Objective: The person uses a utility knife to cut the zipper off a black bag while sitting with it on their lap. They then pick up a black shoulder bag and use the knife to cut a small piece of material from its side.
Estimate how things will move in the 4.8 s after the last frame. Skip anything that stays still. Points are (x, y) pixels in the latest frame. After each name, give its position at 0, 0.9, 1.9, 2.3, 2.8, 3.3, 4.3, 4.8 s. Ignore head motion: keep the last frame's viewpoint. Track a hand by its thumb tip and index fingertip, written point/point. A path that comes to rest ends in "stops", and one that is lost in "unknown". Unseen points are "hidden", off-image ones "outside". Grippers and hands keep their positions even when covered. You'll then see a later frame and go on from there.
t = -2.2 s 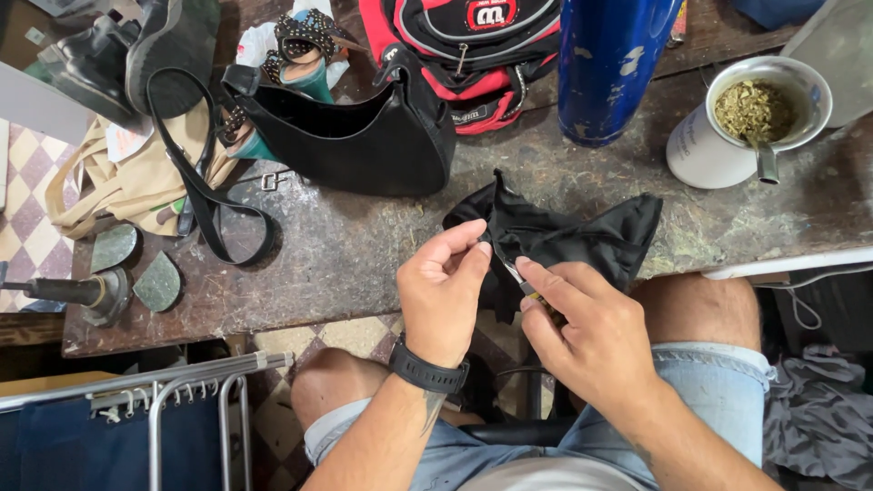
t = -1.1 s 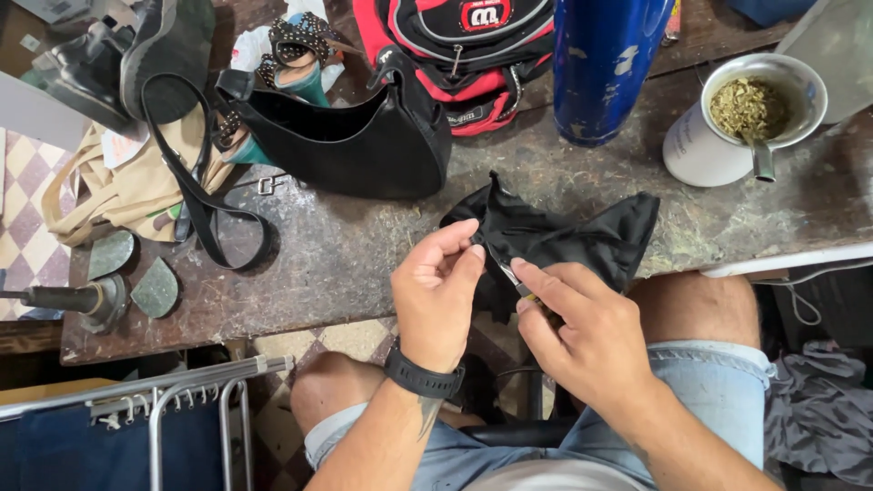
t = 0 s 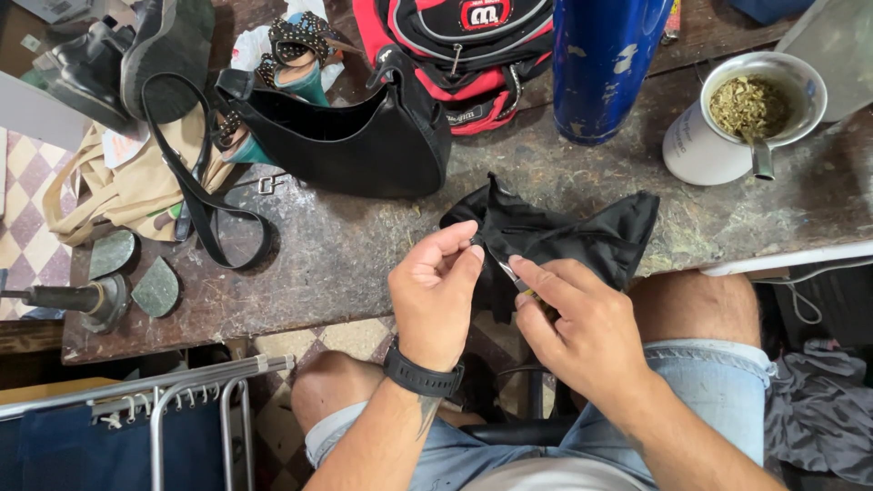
left hand: (475, 249)/(473, 224) (476, 250)/(475, 225) (466, 250)/(465, 229) (470, 246)/(470, 234) (473, 248)/(472, 238) (466, 246)/(461, 230) stops

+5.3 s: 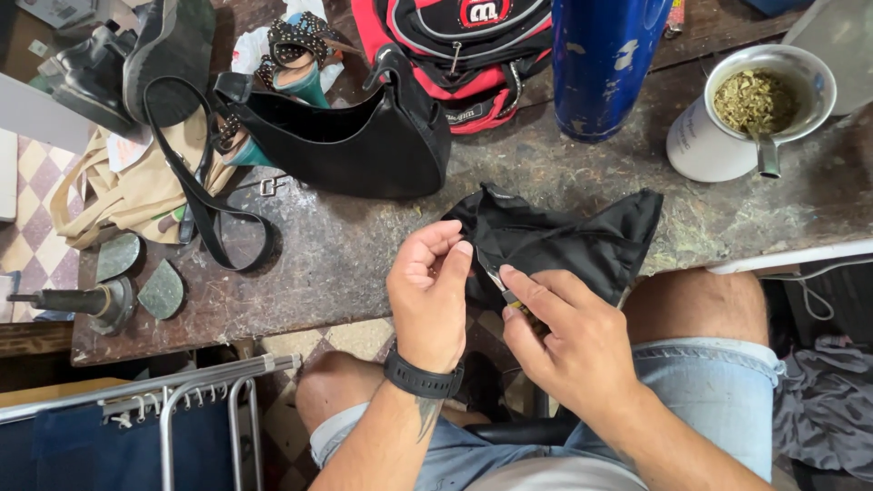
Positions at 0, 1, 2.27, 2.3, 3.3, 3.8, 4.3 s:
yellow and grey utility knife: (517, 306) (528, 310) (544, 270) (542, 280) (516, 291) stops
right hand: (519, 306)/(506, 273) (526, 312)/(516, 281) (536, 280)/(528, 232) (543, 292)/(526, 242) (514, 297)/(508, 255) stops

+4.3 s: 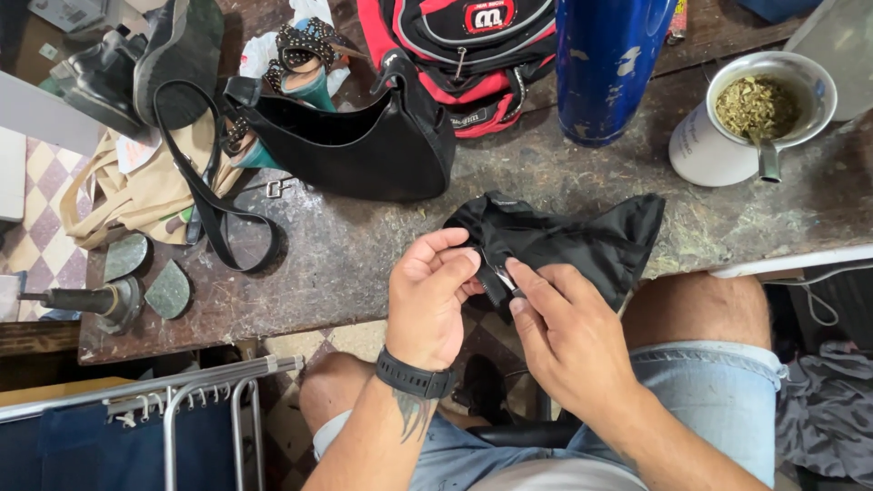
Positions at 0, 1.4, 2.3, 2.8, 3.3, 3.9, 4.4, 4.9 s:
yellow and grey utility knife: (520, 296) (518, 208) (717, 275) (674, 268) (646, 275) (622, 280) (636, 202) (574, 306)
black fabric zippered bag: (563, 245) (568, 222) (538, 249) (556, 255) (545, 259) (501, 283) (540, 221) (569, 210)
black zipper strip: (488, 276) (483, 251) (364, 258) (307, 262) stops
left hand: (471, 257)/(466, 236) (477, 247)/(472, 219) (313, 242)/(296, 217) (487, 224)/(497, 232) (505, 254)/(484, 227) (483, 287)/(462, 220) (522, 255)/(475, 175) (452, 255)/(452, 225)
right hand: (521, 304)/(514, 262) (515, 222)/(519, 202) (679, 269)/(688, 236) (643, 262)/(648, 238) (617, 275)/(624, 242) (585, 269)/(579, 245) (577, 202)/(580, 160) (538, 303)/(541, 265)

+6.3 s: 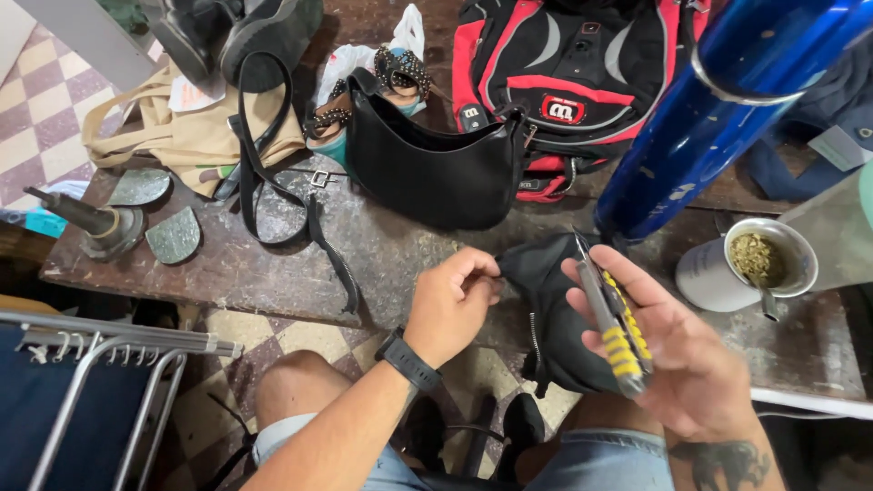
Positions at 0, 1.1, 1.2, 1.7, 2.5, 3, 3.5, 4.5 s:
yellow and grey utility knife: (612, 316) (604, 265) (604, 263) (605, 260) (615, 261) (608, 255) (659, 312) (640, 313)
black fabric zippered bag: (562, 311) (555, 317) (555, 317) (555, 317) (555, 317) (555, 317) (578, 321) (575, 329)
left hand: (481, 281)/(498, 279) (515, 285)/(516, 279) (512, 281)/(516, 276) (511, 286)/(506, 293) (524, 275)/(534, 273) (521, 282)/(531, 258) (521, 298)/(539, 267) (531, 305)/(555, 277)
right hand: (651, 357)/(592, 254) (569, 256)/(586, 227) (571, 255)/(587, 225) (582, 251)/(583, 220) (595, 249)/(591, 233) (588, 248)/(595, 228) (636, 324)/(643, 273) (596, 324)/(589, 290)

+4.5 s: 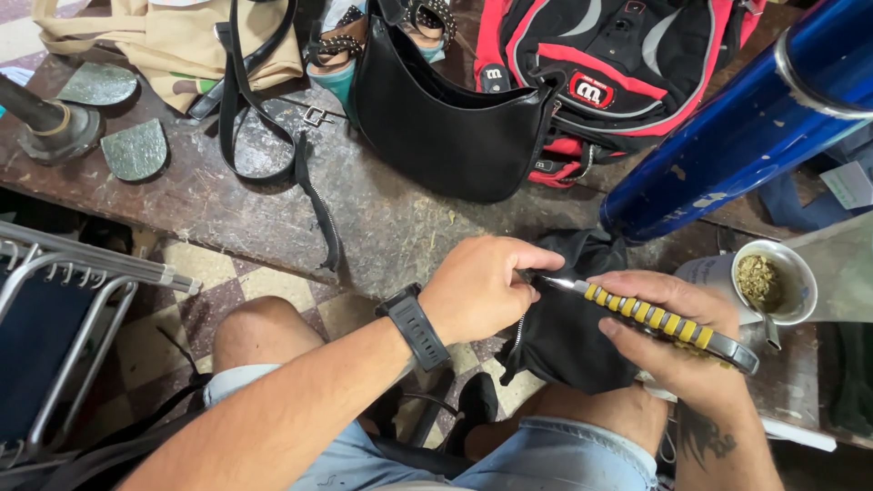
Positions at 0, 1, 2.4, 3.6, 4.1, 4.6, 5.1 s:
yellow and grey utility knife: (652, 318) (644, 320) (654, 337) (613, 288) (609, 284) (608, 282) (656, 362)
black fabric zippered bag: (570, 322) (570, 322) (571, 324) (570, 324) (575, 332) (572, 332) (580, 296)
left hand: (532, 290)/(561, 265) (530, 291)/(564, 265) (512, 298)/(561, 266) (533, 291)/(553, 245) (545, 287)/(550, 285) (532, 298)/(561, 294) (527, 302)/(560, 287)
right hand: (601, 321)/(602, 285) (598, 324)/(597, 290) (605, 341)/(605, 308) (572, 282)/(613, 236) (577, 277)/(609, 240) (576, 275)/(607, 236) (638, 487)/(659, 315)

